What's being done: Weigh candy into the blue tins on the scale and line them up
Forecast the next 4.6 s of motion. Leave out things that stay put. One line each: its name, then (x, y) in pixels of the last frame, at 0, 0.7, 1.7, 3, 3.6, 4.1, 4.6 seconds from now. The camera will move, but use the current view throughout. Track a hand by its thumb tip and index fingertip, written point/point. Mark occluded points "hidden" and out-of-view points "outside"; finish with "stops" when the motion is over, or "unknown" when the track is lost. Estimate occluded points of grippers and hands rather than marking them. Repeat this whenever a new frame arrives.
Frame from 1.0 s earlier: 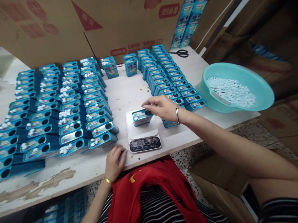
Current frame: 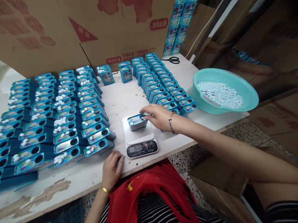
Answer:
handful of white candies: (161, 123) (169, 146) (174, 179) (173, 159) (171, 155) (165, 149) (175, 149)
left hand: (123, 158)/(123, 159) (121, 162)/(122, 159) (126, 201)/(128, 194) (131, 168)/(135, 162) (134, 125)/(132, 123) (153, 134)/(157, 126) (138, 124)/(142, 117)
right hand: (145, 116)/(139, 115) (163, 138)/(160, 141) (169, 169)/(166, 168) (170, 151)/(167, 151) (167, 145)/(165, 149) (166, 140)/(159, 143) (173, 139)/(169, 141)

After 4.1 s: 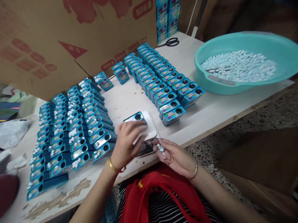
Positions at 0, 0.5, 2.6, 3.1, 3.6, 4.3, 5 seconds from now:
blue candy tin: (105, 83) (105, 83) (106, 85) (140, 121) (137, 123) stops
handful of white candies: (161, 149) (177, 146) hidden hidden (174, 143) (144, 120) (148, 134)
left hand: (145, 136)/(148, 127) (131, 127)/(133, 119) (105, 84)/(106, 84) (140, 122)/(139, 118) (128, 157)/(127, 153) (125, 161)/(125, 154) (130, 123)/(131, 123)
right hand: (160, 140)/(156, 143) (173, 136)/(171, 138) (166, 135)/(165, 140) (170, 136)/(168, 140) (170, 141)/(169, 140) (136, 122)/(140, 122) (141, 134)/(144, 136)

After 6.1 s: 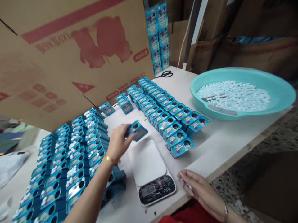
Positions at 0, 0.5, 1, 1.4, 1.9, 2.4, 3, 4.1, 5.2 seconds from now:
blue candy tin: (137, 131) (130, 108) stops
blue candy tin: (107, 109) (107, 109) (110, 112) (148, 157) stops
handful of white candies: (187, 185) hidden hidden hidden hidden hidden (176, 192) hidden (197, 196)
left hand: (137, 133)/(133, 127) (119, 103)/(115, 99) (110, 112)/(109, 113) (149, 161)/(144, 162) outside/(200, 208) outside/(197, 220) (173, 194)/(177, 191) (205, 218)/(202, 212) (150, 174)/(144, 154)

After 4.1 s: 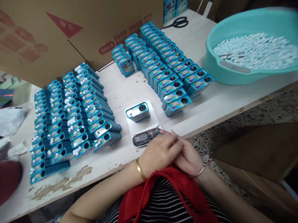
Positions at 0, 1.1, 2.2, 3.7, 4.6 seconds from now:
blue candy tin: (138, 112) (138, 112) (126, 69) stops
left hand: (180, 148)/(178, 146) (139, 120)/(135, 101) (126, 65)/(122, 59) (134, 112)/(129, 102) (133, 130)/(130, 115)
right hand: (168, 132)/(164, 131) (176, 133)/(171, 132) (172, 130)/(166, 133) (175, 135)/(171, 135) (151, 112)/(151, 114)

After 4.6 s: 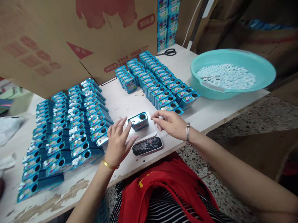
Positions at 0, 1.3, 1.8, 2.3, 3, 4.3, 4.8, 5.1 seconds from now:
handful of white candies: hidden hidden hidden hidden hidden (156, 135) (152, 127) (153, 125)
left hand: (136, 136)/(134, 123) (133, 136)/(131, 121) (130, 152)/(132, 145) (128, 159)/(129, 155) (127, 160)/(128, 156) (141, 129)/(131, 115) (137, 127)/(141, 121) (135, 128)/(142, 122)
right hand: (153, 119)/(152, 122) (212, 71)/(216, 71) unknown

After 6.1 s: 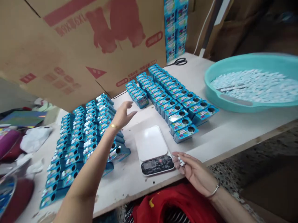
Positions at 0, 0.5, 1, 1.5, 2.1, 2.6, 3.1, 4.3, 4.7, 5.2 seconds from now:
blue candy tin: (119, 152) (123, 154) (154, 138) (150, 139) stops
handful of white candies: (181, 162) (179, 178) (183, 177) (187, 177) (158, 132) hidden hidden hidden (169, 128) (156, 135)
left hand: (136, 113)/(134, 105) (124, 158)/(124, 159) (155, 143)/(155, 137) (133, 170)/(132, 169) (134, 175)/(134, 173) stops
right hand: (178, 156)/(176, 154) (175, 171)/(173, 166) (184, 179)/(180, 174) (178, 180)/(179, 176) (155, 138)/(153, 136) (172, 111)/(170, 107) unknown

